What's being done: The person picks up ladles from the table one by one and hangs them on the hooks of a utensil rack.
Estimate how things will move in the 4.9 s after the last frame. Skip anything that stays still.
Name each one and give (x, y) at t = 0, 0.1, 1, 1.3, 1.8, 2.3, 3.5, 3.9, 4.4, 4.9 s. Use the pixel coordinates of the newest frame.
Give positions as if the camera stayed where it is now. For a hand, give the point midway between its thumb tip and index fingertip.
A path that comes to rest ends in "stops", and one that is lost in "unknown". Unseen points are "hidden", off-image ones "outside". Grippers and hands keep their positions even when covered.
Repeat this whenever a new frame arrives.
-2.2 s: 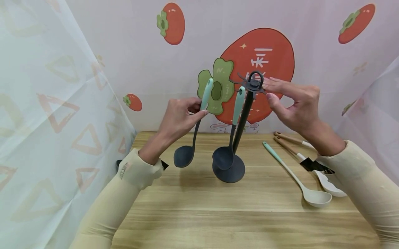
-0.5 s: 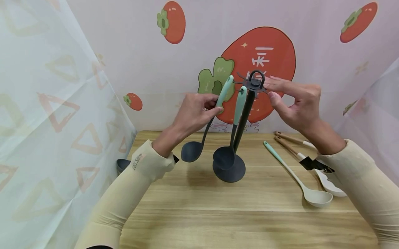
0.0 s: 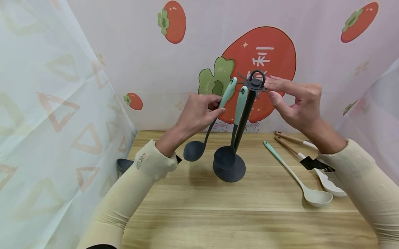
dark ladle with mint handle: (214, 121) (214, 122) (221, 123) (223, 123) (224, 122) stops
left hand: (223, 108) (224, 107) (228, 110) (230, 111) (230, 110) (223, 113) (178, 118) (166, 123) (158, 130) (154, 138)
right hand: (267, 87) (267, 87) (269, 86) (269, 86) (269, 86) (268, 86) (264, 91) (264, 94) (263, 98) (262, 97)

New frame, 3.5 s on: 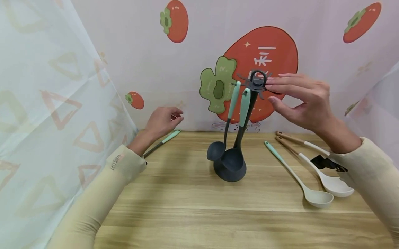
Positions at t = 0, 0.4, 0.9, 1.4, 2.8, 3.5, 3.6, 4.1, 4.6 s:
left hand: (180, 117) (167, 122) (159, 130) (155, 137) (158, 145) stops

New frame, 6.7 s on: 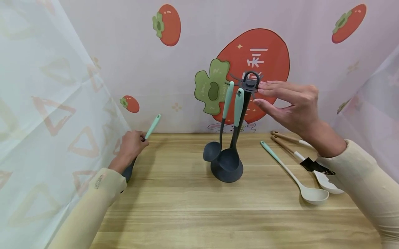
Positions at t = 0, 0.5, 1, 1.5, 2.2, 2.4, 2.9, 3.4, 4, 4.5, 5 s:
dark ladle with mint handle: (138, 149) (136, 149) (134, 150) (134, 150) (142, 142) (144, 139) (154, 131) (165, 124) (176, 119) (185, 119) (194, 118)
left hand: (143, 141) (139, 141) (135, 141) (135, 141) (144, 133) (146, 130) (156, 123) (167, 116) (179, 112) (188, 112) (198, 112)
right hand: (256, 95) (256, 95) (256, 95) (256, 96) (257, 94) (257, 94) (258, 93) (259, 92) (261, 91) stops

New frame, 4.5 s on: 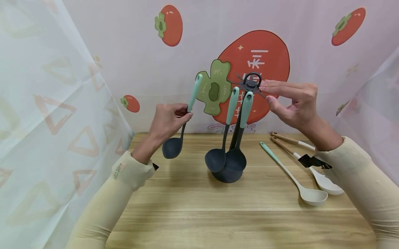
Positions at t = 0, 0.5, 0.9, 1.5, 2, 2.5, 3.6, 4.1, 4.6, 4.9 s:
dark ladle with mint handle: (186, 119) (194, 118) (198, 119) (204, 119) (208, 119) (214, 120) (223, 119) (226, 121) stops
left hand: (189, 112) (199, 112) (204, 112) (209, 113) (214, 114) (219, 116) (227, 116) stops

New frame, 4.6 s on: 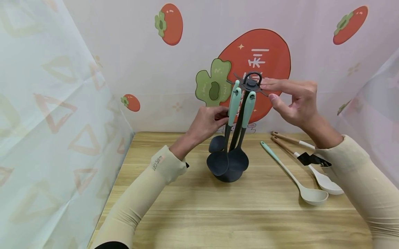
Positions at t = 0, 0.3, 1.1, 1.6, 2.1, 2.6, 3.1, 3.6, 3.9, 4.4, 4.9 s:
left hand: (229, 116) (229, 117) (213, 103) (213, 91) (229, 87) (242, 91) (243, 92) (242, 92) (242, 91) (242, 92) (246, 97)
right hand: (265, 89) (265, 89) (266, 86) (279, 83) (284, 91) (284, 104) (279, 119) (276, 129) (273, 136) (272, 147) (272, 156)

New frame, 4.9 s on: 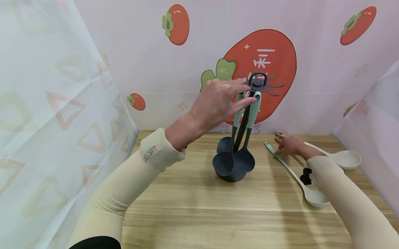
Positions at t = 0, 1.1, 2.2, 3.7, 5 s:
cream ladle with mint handle: (293, 174) (292, 173) (290, 174) (296, 171) (307, 175)
right hand: (277, 156) (274, 157) (274, 157) (280, 153) (293, 153)

